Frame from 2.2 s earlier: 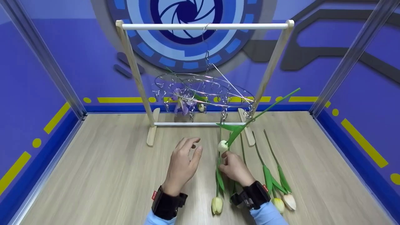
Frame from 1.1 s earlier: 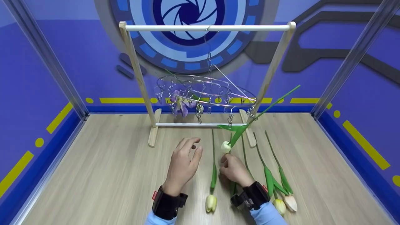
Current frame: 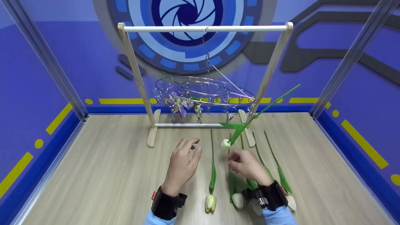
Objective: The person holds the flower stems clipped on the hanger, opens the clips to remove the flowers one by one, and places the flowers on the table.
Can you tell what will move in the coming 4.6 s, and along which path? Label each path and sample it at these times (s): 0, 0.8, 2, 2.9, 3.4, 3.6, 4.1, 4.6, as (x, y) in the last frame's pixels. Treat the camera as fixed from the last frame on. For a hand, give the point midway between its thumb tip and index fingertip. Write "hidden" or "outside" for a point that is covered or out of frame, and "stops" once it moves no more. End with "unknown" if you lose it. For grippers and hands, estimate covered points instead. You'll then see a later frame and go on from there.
left hand: (203, 146) (210, 148) (237, 137) (244, 130) (243, 127) (242, 129) (239, 135) (236, 141)
right hand: (230, 163) (240, 149) (250, 135) stops

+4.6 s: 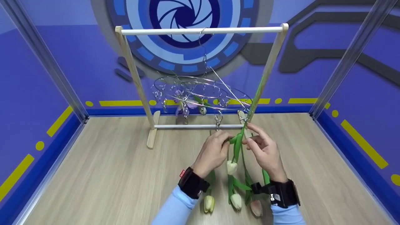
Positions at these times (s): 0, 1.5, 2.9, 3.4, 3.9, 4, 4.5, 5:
white tulip: (240, 136) (220, 148) (215, 147) (216, 150) stops
left hand: (234, 142) (215, 153) (211, 138) stops
right hand: (249, 134) (226, 148) (216, 155) (218, 155) (216, 157) stops

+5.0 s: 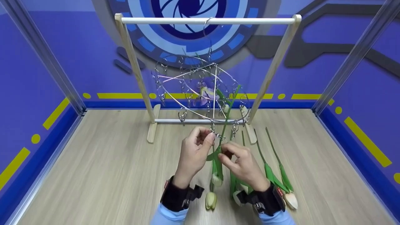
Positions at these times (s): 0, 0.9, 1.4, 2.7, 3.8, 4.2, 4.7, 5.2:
left hand: (215, 137) (215, 139) (215, 139) (214, 139) (213, 135) (212, 131) (211, 133) (200, 138)
right hand: (222, 156) (223, 155) (223, 155) (224, 155) (226, 156) (227, 156) (228, 153) (229, 151)

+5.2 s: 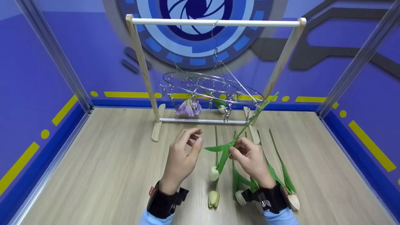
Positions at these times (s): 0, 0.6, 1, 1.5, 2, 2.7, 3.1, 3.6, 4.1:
white tulip: (229, 147) (227, 151) (220, 155) (213, 157) (208, 158) (200, 163) (197, 165) stops
left hand: (204, 137) (194, 147) (192, 146) stops
right hand: (232, 150) (232, 153) (226, 156) (219, 158) (214, 158) (207, 164) (204, 166) (202, 168) (202, 169)

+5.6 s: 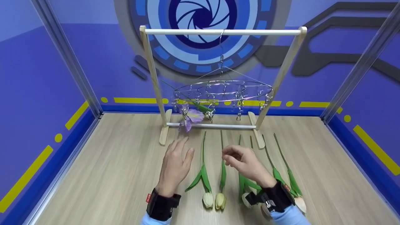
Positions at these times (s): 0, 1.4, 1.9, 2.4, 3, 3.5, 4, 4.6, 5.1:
purple iris flower: (190, 115) (190, 115) (190, 115) (190, 115) (190, 115) (205, 141) (204, 148) (204, 150) (201, 152)
round metal clip hanger: (223, 92) (222, 92) (225, 92) (225, 92) (233, 91) (230, 93) stops
left hand: (193, 145) (196, 125) (212, 133) (222, 139) (180, 131) (203, 141) (208, 143) stops
right hand: (224, 158) (208, 120) (210, 118) (225, 119) (248, 118) (265, 116) (265, 117) (233, 141) (219, 142)

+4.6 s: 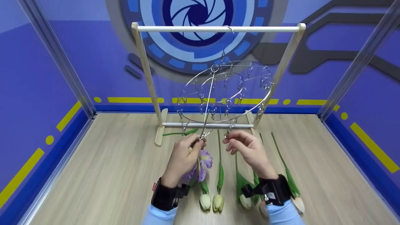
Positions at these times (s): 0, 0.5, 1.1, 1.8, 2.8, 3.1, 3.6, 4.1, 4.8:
purple iris flower: (200, 157) (200, 161) (203, 162) (205, 162) (208, 162) (206, 162) (206, 160) stops
left hand: (206, 145) (207, 146) (209, 145) (212, 146) (211, 155) (210, 155) (209, 154) stops
right hand: (230, 141) (216, 142) (216, 136) (215, 135) (215, 136) (216, 136) stops

